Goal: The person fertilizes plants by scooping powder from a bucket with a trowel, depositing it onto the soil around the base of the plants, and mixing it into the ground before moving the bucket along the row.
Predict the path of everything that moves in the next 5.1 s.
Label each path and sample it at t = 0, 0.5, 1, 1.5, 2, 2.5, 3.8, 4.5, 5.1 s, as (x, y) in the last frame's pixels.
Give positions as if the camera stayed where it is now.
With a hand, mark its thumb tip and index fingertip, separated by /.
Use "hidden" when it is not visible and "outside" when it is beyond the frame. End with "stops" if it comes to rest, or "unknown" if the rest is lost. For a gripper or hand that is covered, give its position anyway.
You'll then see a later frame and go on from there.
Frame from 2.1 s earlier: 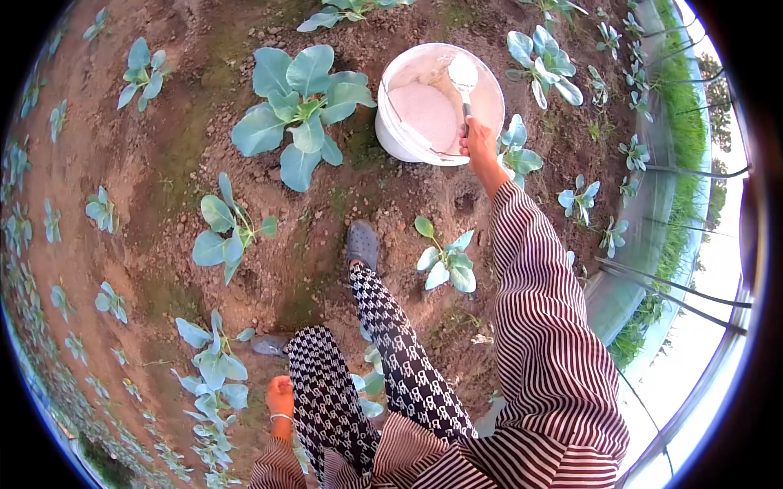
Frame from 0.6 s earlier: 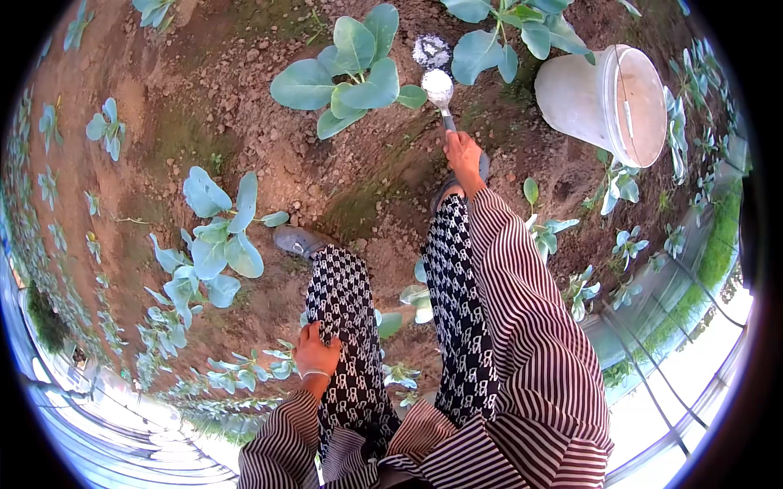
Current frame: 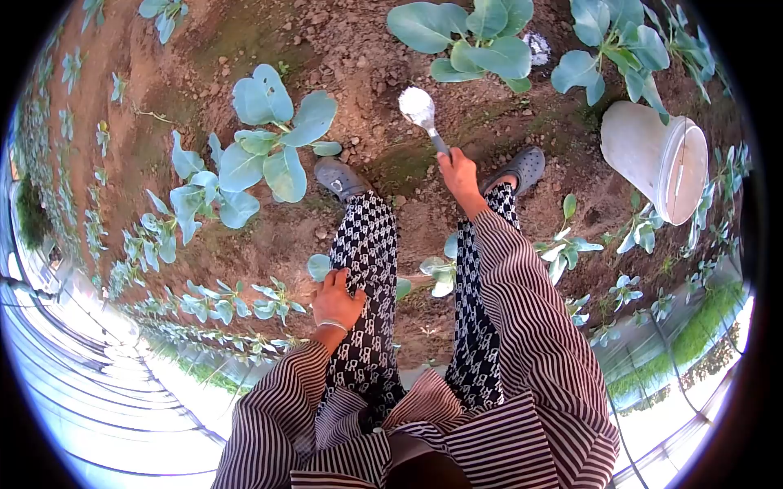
metal spoon-like trowel with gray handle: (426, 121) (369, 14) (383, 65) (387, 61) (379, 99) (429, 144) (510, 146) (429, 109) (324, 61)
left hand: (358, 291)/(343, 271) (347, 294)/(333, 276) (341, 294)/(331, 278) (342, 293)/(333, 278) (342, 293)/(333, 278) (342, 293)/(334, 278) (345, 295)/(336, 279) (345, 292)/(335, 277) (334, 292)/(327, 278)
right hand: (441, 153)/(448, 159) (381, 46)/(390, 31) (411, 96)/(406, 70) (415, 92)/(407, 65) (399, 145)/(395, 112) (411, 165)/(419, 160) (495, 153)/(502, 149) (438, 154)/(442, 125) (353, 78)/(345, 60)

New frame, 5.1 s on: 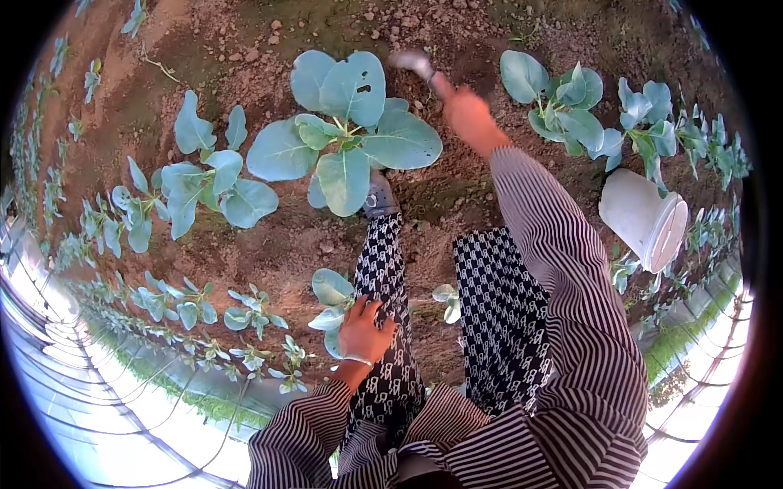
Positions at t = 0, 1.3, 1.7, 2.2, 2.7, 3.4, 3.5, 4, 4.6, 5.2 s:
metal spoon-like trowel with gray handle: (423, 70) (416, 70) (439, 42) (542, 46) (575, 59) (606, 109) (610, 82) (620, 99) (601, 141) (579, 179)
left hand: (389, 321)/(378, 303) (396, 319)/(383, 303) (397, 319)/(383, 302) (405, 317)/(394, 302) (413, 316)/(399, 301) (429, 313)/(417, 299) (430, 312)/(418, 299) (434, 309)/(423, 296) (430, 309)/(419, 296) (424, 309)/(414, 295)
right hand: (451, 99)/(444, 78) (422, 103)/(426, 81) (435, 74)/(446, 56) (526, 55)/(529, 54) (576, 72)/(578, 67) (614, 134)/(609, 113) (613, 111)/(612, 90) (624, 127)/(622, 113) (587, 131)/(592, 123) (560, 180)/(569, 182)

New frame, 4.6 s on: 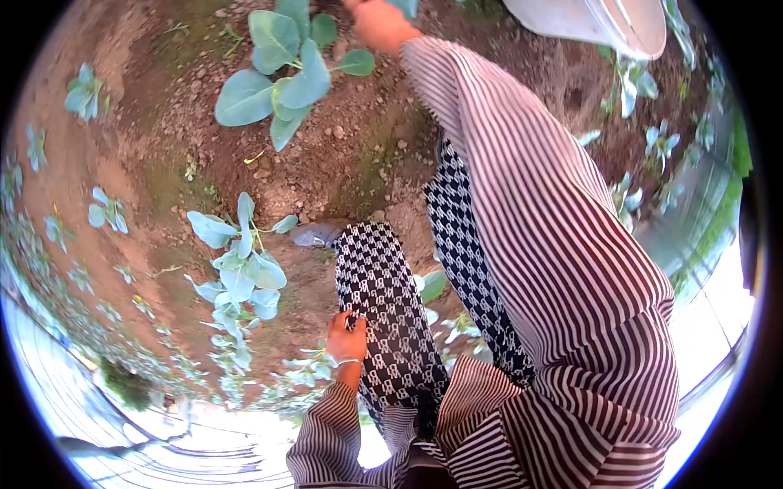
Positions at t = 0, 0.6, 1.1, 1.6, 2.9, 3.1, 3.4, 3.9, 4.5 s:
white plastic bucket: (590, 20) (590, 20) (590, 20) (590, 20) (590, 20) (590, 20) outside hidden hidden
metal spoon-like trowel with gray handle: (377, 4) (428, 51) (414, 95) (566, 122) (714, 264) (716, 248) (670, 285) (615, 342) (705, 238)
left hand: (360, 319)/(348, 314) (357, 321)/(344, 315) (355, 321)/(342, 316) (391, 381)/(361, 356) unknown
right hand: (356, 16)/outside (403, 83)/(423, 66) (392, 131)/(413, 112) (575, 171)/(571, 139) (708, 277)/(707, 283) (710, 283)/(710, 283) (667, 310)/(664, 308) (611, 352)/(611, 357) (702, 241)/(705, 245)

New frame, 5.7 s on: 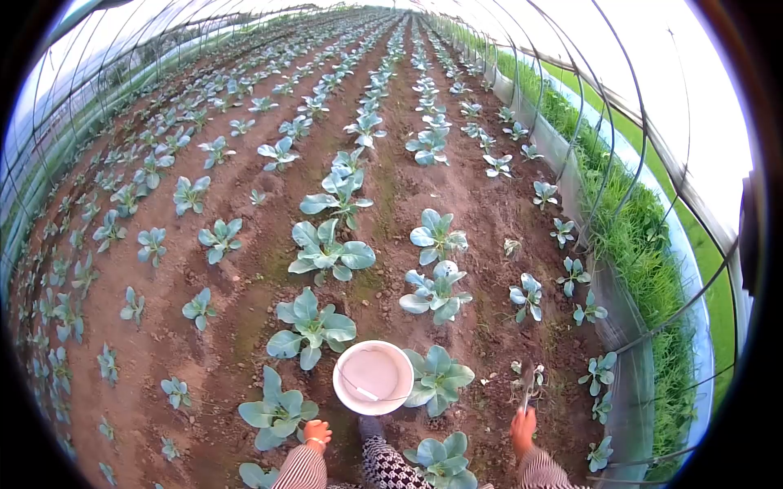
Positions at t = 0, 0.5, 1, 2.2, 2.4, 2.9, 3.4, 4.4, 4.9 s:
metal spoon-like trowel with gray handle: (529, 386) (408, 365) (377, 376) (378, 381) (365, 384) (307, 392) (315, 388) (316, 452) (314, 459)
left hand: (325, 422)/(321, 420) outside (334, 483)/(331, 477) outside/(313, 486) outside outside outside outside outside
right hand: (520, 409)/(519, 414) (419, 377)/(421, 386) (382, 380)/(384, 384) (394, 397)/(402, 404) (383, 401)/(390, 408) (317, 408)/(323, 414) (322, 399)/(331, 405) (330, 457)/(341, 458) (326, 462)/(335, 462)

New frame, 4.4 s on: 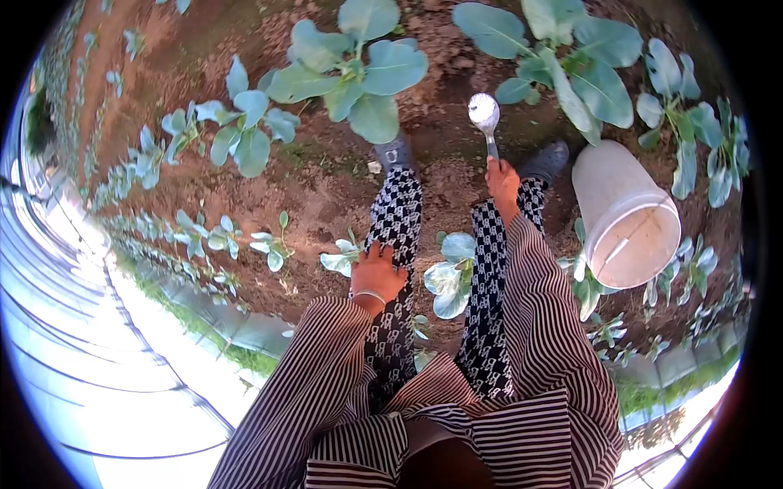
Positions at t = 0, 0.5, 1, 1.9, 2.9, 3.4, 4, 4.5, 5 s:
metal spoon-like trowel with gray handle: (487, 125) (471, 122) (553, 199) (634, 207) (674, 242) (299, 146) (294, 135) (250, 57) (264, 61)
left hand: (400, 270)/(386, 250) (392, 271)/(381, 251) (402, 273)/(390, 252) (426, 267)/(412, 246) (399, 279)/(385, 256) (376, 293)/(369, 272) (372, 288)/(368, 270) stops
right hand: (489, 156)/(490, 171) (476, 149)/(479, 161) (547, 254)/(536, 270) (622, 224)/(612, 231) (642, 296)/(626, 302) (329, 176)/(341, 185) (306, 137)/(310, 146) (264, 72)/(271, 62) (277, 71)/(289, 56)

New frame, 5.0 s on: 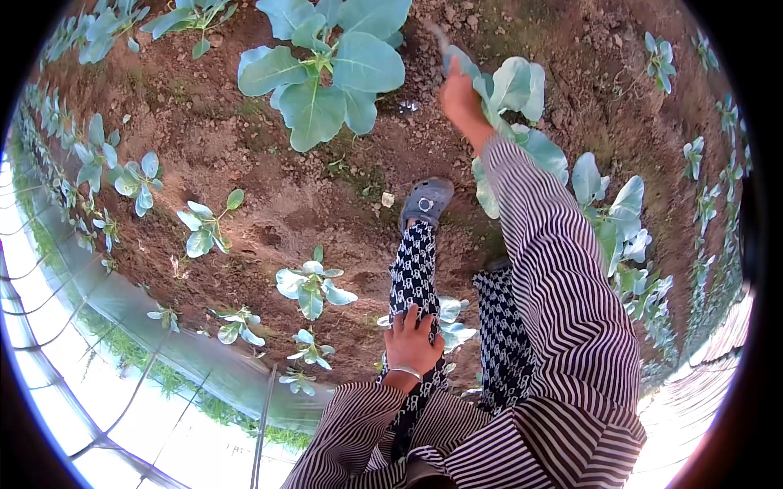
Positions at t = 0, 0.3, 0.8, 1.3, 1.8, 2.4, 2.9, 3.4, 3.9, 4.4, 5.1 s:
metal spoon-like trowel with gray handle: (440, 42) (425, 85) (433, 83) (545, 96) (550, 166) (554, 173) (572, 183) (578, 201) (661, 269) (612, 253) (620, 244)
left hand: (437, 336)/(428, 317) (436, 339)/(427, 319) (436, 338)/(426, 318) (440, 340)/(431, 320) (439, 341)/(434, 322) (446, 339)/(439, 321) (445, 339)/(439, 320) (448, 339)/(443, 322) (463, 338)/(460, 322) (475, 333)/(471, 319) (481, 333)/(476, 319)
right hand: (452, 68)/(461, 63) (431, 127)/(443, 102) (438, 110)/(444, 96) (525, 141)/(537, 125) (536, 205)/(549, 183) (552, 206)/(559, 182) (553, 220)/(566, 200) (554, 239)/(571, 220) (637, 284)/(652, 282) (606, 266)/(611, 256) (615, 258)/(612, 253)

